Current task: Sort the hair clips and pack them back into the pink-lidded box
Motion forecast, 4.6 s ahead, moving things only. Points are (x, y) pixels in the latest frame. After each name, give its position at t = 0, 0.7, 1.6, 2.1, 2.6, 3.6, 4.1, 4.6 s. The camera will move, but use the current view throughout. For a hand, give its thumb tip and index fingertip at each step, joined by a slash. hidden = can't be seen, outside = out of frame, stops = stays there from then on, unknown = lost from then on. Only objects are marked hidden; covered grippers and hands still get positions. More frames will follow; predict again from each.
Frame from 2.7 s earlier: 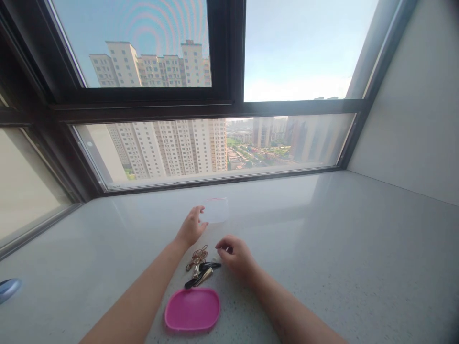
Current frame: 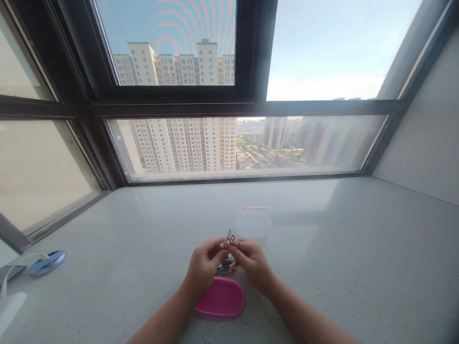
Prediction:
brown bunny-shaped hair clip: (227, 244) (214, 242) (221, 248) (222, 248) (221, 247) (220, 245) stops
left hand: (227, 251)/(228, 240) (218, 245)/(213, 225) (225, 260)/(221, 230) (227, 260)/(218, 228) (224, 256)/(219, 227) (223, 254)/(218, 227) (223, 253)/(226, 249) (223, 253)/(227, 245)
right hand: (231, 248)/(227, 256) (236, 242)/(234, 229) (233, 260)/(235, 234) (233, 257)/(234, 234) (233, 259)/(234, 233) (232, 257)/(233, 232) (231, 256)/(230, 253) (232, 255)/(230, 251)

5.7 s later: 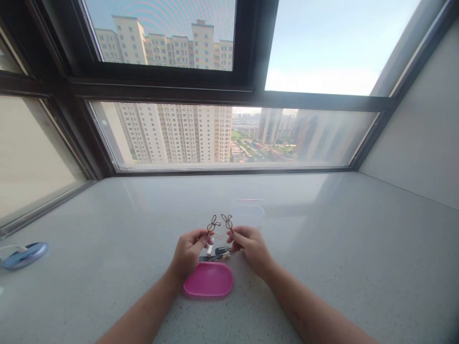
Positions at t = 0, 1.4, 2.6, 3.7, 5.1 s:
right hand: (231, 232)/(228, 237) (229, 235)/(225, 236) (225, 242)/(221, 244) stops

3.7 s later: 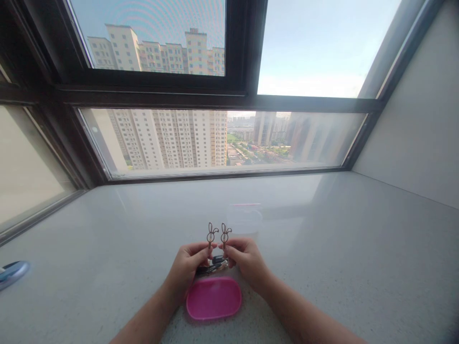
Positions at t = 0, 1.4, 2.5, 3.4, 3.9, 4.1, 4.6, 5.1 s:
left hand: (212, 249)/(217, 244) (212, 249)/(217, 246) (211, 249)/(217, 250) (212, 248)/(215, 256) (212, 249)/(216, 254) (212, 249)/(216, 255) (212, 249)/(217, 248) (213, 248)/(217, 244)

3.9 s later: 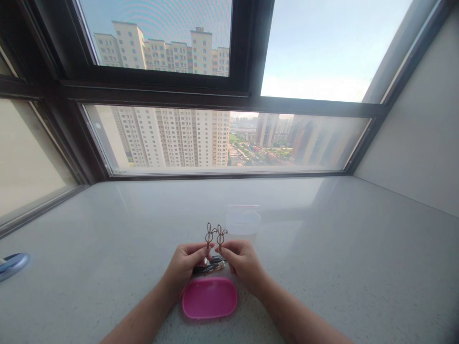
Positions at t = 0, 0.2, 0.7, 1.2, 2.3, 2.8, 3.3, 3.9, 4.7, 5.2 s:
left hand: (209, 248)/(213, 254) (210, 248)/(213, 255) (210, 248)/(215, 247) (210, 248)/(214, 244) (207, 245)/(210, 246) (207, 245)/(209, 248) (208, 245)/(211, 243) (207, 245)/(210, 247) stops

